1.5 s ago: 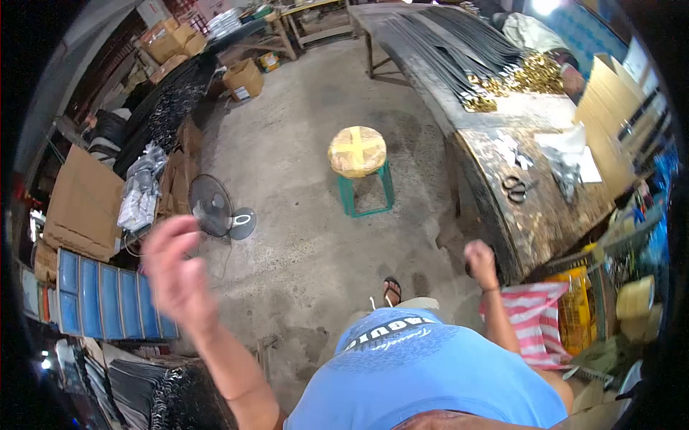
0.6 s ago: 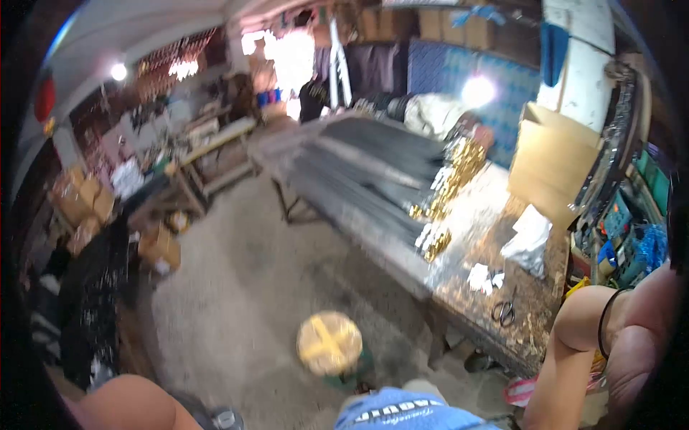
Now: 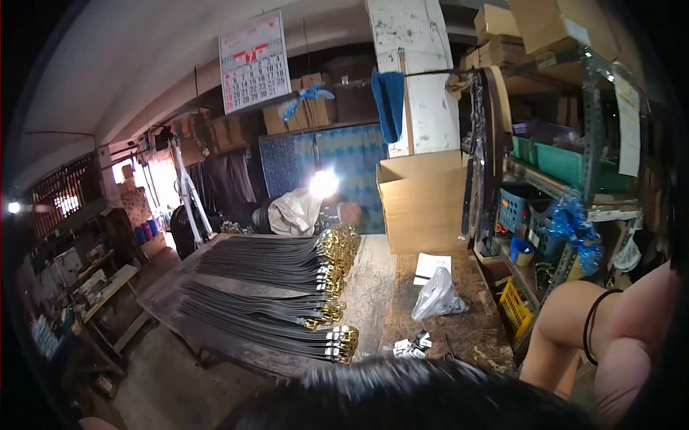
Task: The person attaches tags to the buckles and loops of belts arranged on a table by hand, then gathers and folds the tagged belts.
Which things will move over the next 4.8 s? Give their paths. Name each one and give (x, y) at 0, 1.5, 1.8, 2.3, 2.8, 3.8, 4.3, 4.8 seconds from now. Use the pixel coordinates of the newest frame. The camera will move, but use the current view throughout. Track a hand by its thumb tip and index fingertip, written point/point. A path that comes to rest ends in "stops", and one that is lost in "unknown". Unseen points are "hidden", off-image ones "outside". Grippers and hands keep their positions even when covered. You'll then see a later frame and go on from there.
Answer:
black belt with gold buckle: hidden (269, 314) (262, 312) (248, 304) (252, 310) (256, 315) stops
left hand: (247, 380)/(230, 338) (301, 369)/(298, 356) (300, 373)/(299, 358) (255, 339)/(244, 324) (256, 309)/(263, 309) (283, 321)/(281, 331) (260, 294)/(266, 292) (221, 283)/(225, 282)
right hand: (581, 257)/(580, 249) (299, 332)/(298, 317) (299, 320)/(298, 312) (271, 309)/(272, 303) (274, 318)/(275, 309) (311, 313)/(315, 306) (292, 297)/(296, 288) (314, 302)/(313, 293)

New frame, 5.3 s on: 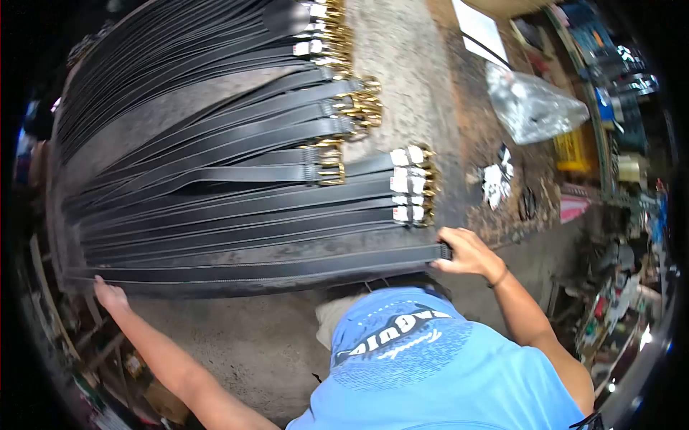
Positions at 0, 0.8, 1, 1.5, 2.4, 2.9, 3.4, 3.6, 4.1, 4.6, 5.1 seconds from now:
black belt with gold buckle: (264, 270) (306, 266) stops
black-handled scissors: (527, 199) (527, 199) (527, 199) (527, 199) (527, 199) (527, 199) (527, 199) (527, 199) (525, 200) (480, 295) (443, 300)
left hand: (96, 272)/(100, 272) (389, 303)/(384, 293) (385, 307)/(379, 301) (391, 268)/(386, 257) (412, 311)/(412, 306) (383, 298)/(382, 291) (425, 262)/(429, 259) (436, 254)/(437, 250) (434, 247)/(434, 243) (426, 242)/(425, 240) (429, 244)/(430, 243)
right hand: (436, 264)/(441, 242) (492, 185)/(495, 178) (470, 166)/(476, 154) (534, 175)/(536, 176) (442, 295)/(439, 289) (433, 242)/(433, 238) (492, 254)/(492, 247) (531, 232)/(534, 226) (528, 206)/(536, 201) (495, 298)/(471, 286) (463, 291)/(427, 295)

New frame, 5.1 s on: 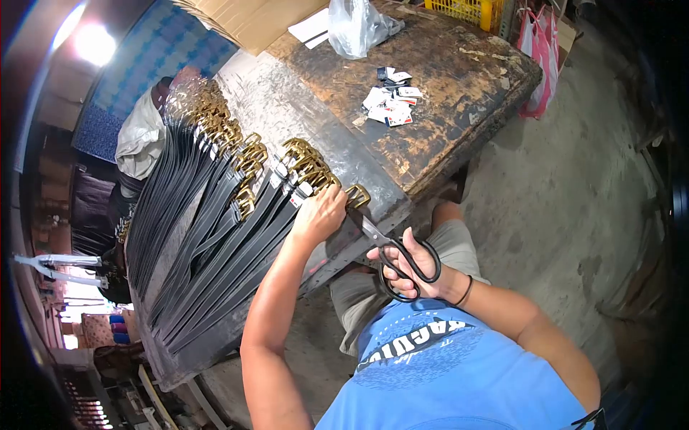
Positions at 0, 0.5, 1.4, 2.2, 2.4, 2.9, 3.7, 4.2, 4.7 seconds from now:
black belt with gold buckle: (248, 293) (248, 293) (248, 293) (252, 283) (251, 284) (240, 291) (231, 303) (226, 310) (245, 287)
black-handled scissors: (394, 252) (391, 245) (448, 194) (468, 88) stops
left hand: (342, 204)/(339, 203) (342, 205)/(338, 203) (340, 248)/(341, 245) (322, 220)/(318, 219) (330, 212)/(325, 212) (328, 222)/(327, 212) (330, 215)/(330, 214) (334, 220)/(332, 214) (325, 231)/(312, 225)
right hand: (412, 224)/(371, 258) (409, 218)/(367, 251) (448, 186)/(429, 189) (355, 193)/(352, 187) (349, 202)/(347, 196) (342, 194)/(343, 191) (340, 211)/(330, 205) (338, 215)/(324, 201) (355, 206)/(352, 200)

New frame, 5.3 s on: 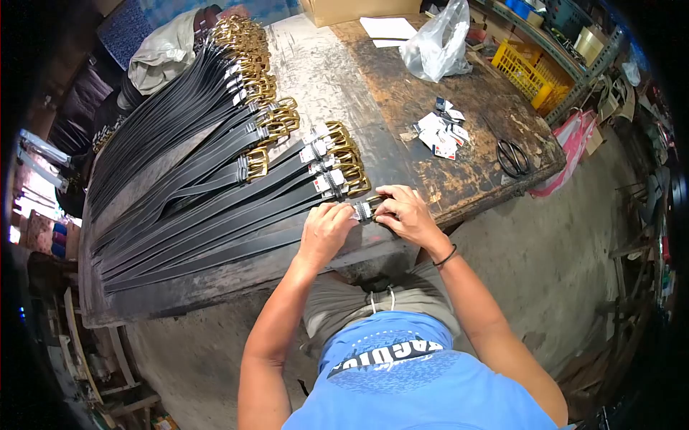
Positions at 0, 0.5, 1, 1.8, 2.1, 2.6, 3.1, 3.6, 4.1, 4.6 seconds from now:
black belt with gold buckle: (174, 193) (174, 193) (174, 193) (174, 193) (174, 193) (174, 193) (174, 193) (174, 193) (174, 193) (167, 211)
black belt with gold buckle: (237, 253) (238, 251) (239, 249) (226, 242) stops
small white paper tag: (357, 213) (364, 211) (362, 210) (331, 200) stops
left hand: (355, 226)/(353, 210) (360, 224)/(353, 204) (363, 225)/(352, 203) (317, 218)/(306, 195) (317, 218)/(306, 198) (318, 218)/(306, 198) (321, 219)/(311, 198) (319, 211)/(305, 189) (255, 177)/(241, 163) (250, 186)/(225, 174)
right hand: (381, 220)/(383, 214) (381, 219)/(384, 213) (382, 219)/(386, 209) (354, 206)/(357, 199) (362, 211)/(364, 185) (345, 271)/(340, 239) (355, 216)/(350, 197) (350, 202)/(345, 185) (357, 212)/(359, 188) (360, 209)/(362, 191)

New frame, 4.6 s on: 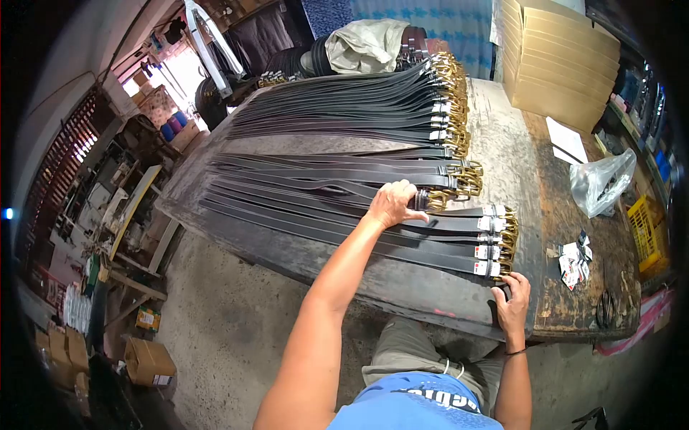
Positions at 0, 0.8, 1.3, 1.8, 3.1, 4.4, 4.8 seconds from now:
black belt with gold buckle: (325, 185) hidden hidden (350, 192) (310, 182) (392, 282) (363, 269)

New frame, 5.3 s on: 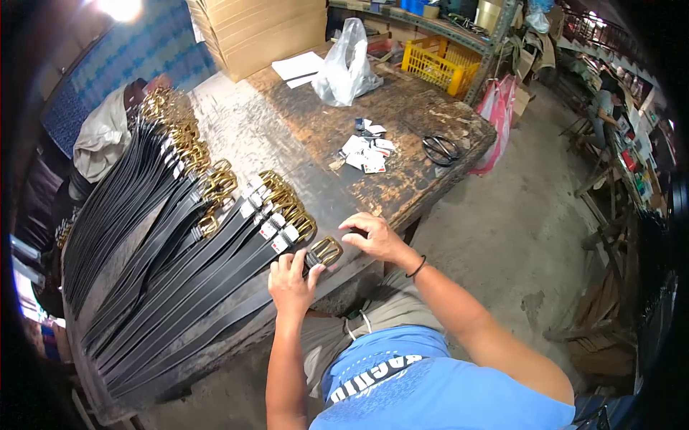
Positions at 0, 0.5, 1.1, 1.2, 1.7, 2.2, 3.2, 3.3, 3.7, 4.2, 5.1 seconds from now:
black belt with gold buckle: (224, 325) (213, 328) (213, 328) (213, 328) (213, 328) (215, 327) (229, 311) (229, 314) (211, 330) (211, 333) (217, 329)
small white paper tag: hidden hidden (345, 149) (343, 155) (306, 309) (305, 298) (303, 279) (303, 280) (304, 282) (305, 282) (298, 272)
left hand: (323, 269)/(303, 252) (308, 266)/(296, 258) (304, 267)/(294, 261) (301, 267)/(290, 259) (295, 296)/(293, 294) (294, 275)/(289, 277) (293, 272)/(293, 267) (295, 270)/(296, 269) (298, 267)/(298, 267) (301, 266)/(300, 268) (299, 281)/(292, 273)
right hand: (346, 238)/(344, 227) (325, 168)/(329, 165) (350, 156)/(341, 150) (353, 166)/(345, 159) (314, 264)/(308, 262) (320, 252)/(318, 246) (301, 261)/(303, 255) (302, 262)/(299, 256) (309, 263)/(300, 258) (309, 264)/(299, 257) (331, 261)/(329, 256)

